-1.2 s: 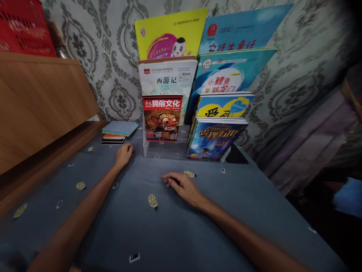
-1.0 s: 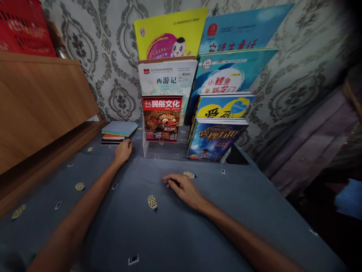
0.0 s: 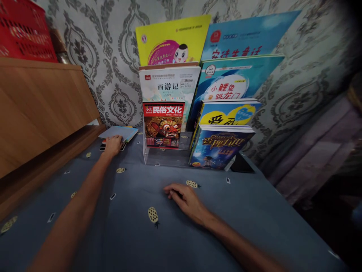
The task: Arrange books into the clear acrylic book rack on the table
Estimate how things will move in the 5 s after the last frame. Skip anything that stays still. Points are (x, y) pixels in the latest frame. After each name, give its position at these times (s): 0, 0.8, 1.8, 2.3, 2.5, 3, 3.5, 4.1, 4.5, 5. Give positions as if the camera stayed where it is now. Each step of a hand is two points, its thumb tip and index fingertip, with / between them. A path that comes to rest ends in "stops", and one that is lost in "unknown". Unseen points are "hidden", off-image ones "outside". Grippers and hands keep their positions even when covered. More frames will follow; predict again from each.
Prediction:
gray-blue notebook: (118, 134) (110, 152) (119, 177) (133, 200) (142, 214) (166, 222) (165, 211) (165, 212) (160, 213) (165, 211)
left hand: (122, 142)/(122, 141) (118, 164)/(119, 165) (117, 168)/(116, 161) (131, 182)/(135, 172) (143, 187)/(149, 182) (167, 184)/(164, 186) (156, 176)/(156, 174) (157, 181)/(158, 179) stops
right hand: (170, 192)/(163, 193) (169, 192)/(162, 193) (170, 193)/(161, 193) (170, 192)/(161, 193) (170, 191)/(162, 190) (170, 186)/(161, 173) (165, 189)/(163, 176) (174, 187)/(170, 177) (173, 191)/(166, 181) (176, 189)/(171, 179)

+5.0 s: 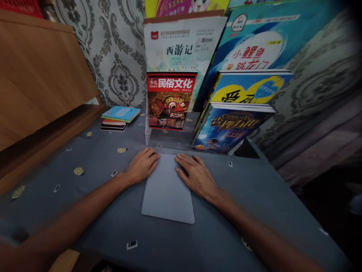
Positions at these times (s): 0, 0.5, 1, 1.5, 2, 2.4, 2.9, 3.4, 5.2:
gray-blue notebook: (167, 187) (167, 186) (170, 182) (172, 186) (169, 185) (167, 184) (167, 185) (168, 186) (172, 145)
left hand: (158, 161)/(160, 159) (171, 176)/(176, 173) (182, 217)/(198, 224) (177, 200)/(189, 206) (149, 159)/(156, 160) (151, 162)/(155, 162) (146, 172)/(161, 173) (150, 179)/(168, 180) (154, 135)/(164, 131)
right hand: (178, 169)/(172, 159) (181, 169)/(176, 160) (183, 171)/(177, 161) (191, 200)/(181, 195) (191, 199)/(182, 195) (180, 231)/(175, 211) (180, 224)/(174, 201) (180, 227)/(174, 202) (185, 149)/(182, 144)

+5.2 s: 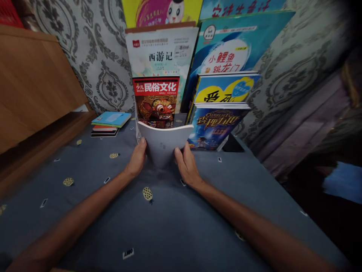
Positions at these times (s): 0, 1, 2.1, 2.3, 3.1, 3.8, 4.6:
gray-blue notebook: (163, 146) (164, 178) (163, 179) (163, 179) (163, 179) (164, 179) (160, 167)
left hand: (145, 137)/(155, 134) (148, 164)/(148, 154) (154, 168)/(156, 158) (153, 168)/(156, 159) (169, 174)/(172, 164) (153, 165)/(151, 151) (141, 148)/(144, 145)
right hand: (175, 149)/(173, 144) (174, 170)/(176, 169) (172, 183)/(174, 164) (174, 206)/(175, 170) (178, 218)/(175, 172) (176, 206)/(175, 174) (177, 172)/(177, 151)

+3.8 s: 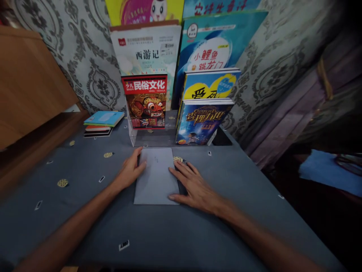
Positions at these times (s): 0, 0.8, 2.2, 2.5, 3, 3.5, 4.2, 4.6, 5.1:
gray-blue notebook: (157, 175) (153, 163) (147, 137) (145, 141) (142, 167) (144, 166) (145, 165) (146, 168) (155, 172)
left hand: (146, 161)/(144, 148) (134, 146)/(137, 143) (131, 143)/(134, 128) (135, 134)/(136, 126) (149, 149)/(144, 149) (169, 177)/(166, 172) (166, 174)/(164, 173) (146, 160)/(144, 154) (146, 162)/(145, 155)
right hand: (169, 198)/(167, 169) (168, 166)/(168, 147) (159, 143)/(161, 141) (159, 139)/(159, 143) (166, 161)/(166, 160) (178, 160)/(173, 157) (177, 163)/(170, 159) (173, 169)/(166, 166) (170, 162)/(164, 158)

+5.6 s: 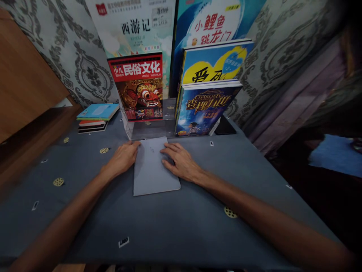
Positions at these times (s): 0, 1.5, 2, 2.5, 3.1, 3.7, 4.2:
gray-blue notebook: (155, 165) (153, 162) (153, 163) (153, 162) (146, 146) (131, 115) (131, 65)
left hand: (136, 149)/(141, 147) (170, 188)/(169, 186) (142, 155)/(141, 145) (140, 150)/(140, 150) (124, 142)/(130, 136) (107, 115)/(113, 114) (100, 74)/(107, 60)
right hand: (163, 160)/(160, 153) (169, 155)/(162, 150) (167, 164)/(161, 157) (171, 159)/(167, 142) (168, 152)/(162, 145) (152, 119)/(149, 116) (155, 59)/(148, 52)

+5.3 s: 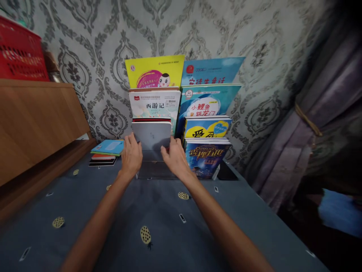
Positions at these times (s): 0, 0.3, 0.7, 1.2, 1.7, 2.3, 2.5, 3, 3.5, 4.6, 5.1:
left hand: (139, 142)/(137, 133) (139, 143)/(136, 135) (138, 141)/(137, 137) (138, 141)/(138, 139) (138, 141)/(138, 139) (138, 141)/(138, 138) (138, 141)/(138, 138) (136, 137)/(137, 136) (134, 135)/(136, 138) (135, 134)/(137, 139) (137, 137)/(138, 136)
right hand: (163, 146)/(165, 137) (162, 147)/(164, 143) (163, 148)/(165, 145) (168, 147)/(165, 144) (168, 147)/(165, 143) (167, 148)/(165, 144) (167, 148)/(165, 144) (168, 147)/(165, 140) (167, 147)/(165, 139) (169, 148)/(167, 136) (170, 150)/(168, 138)

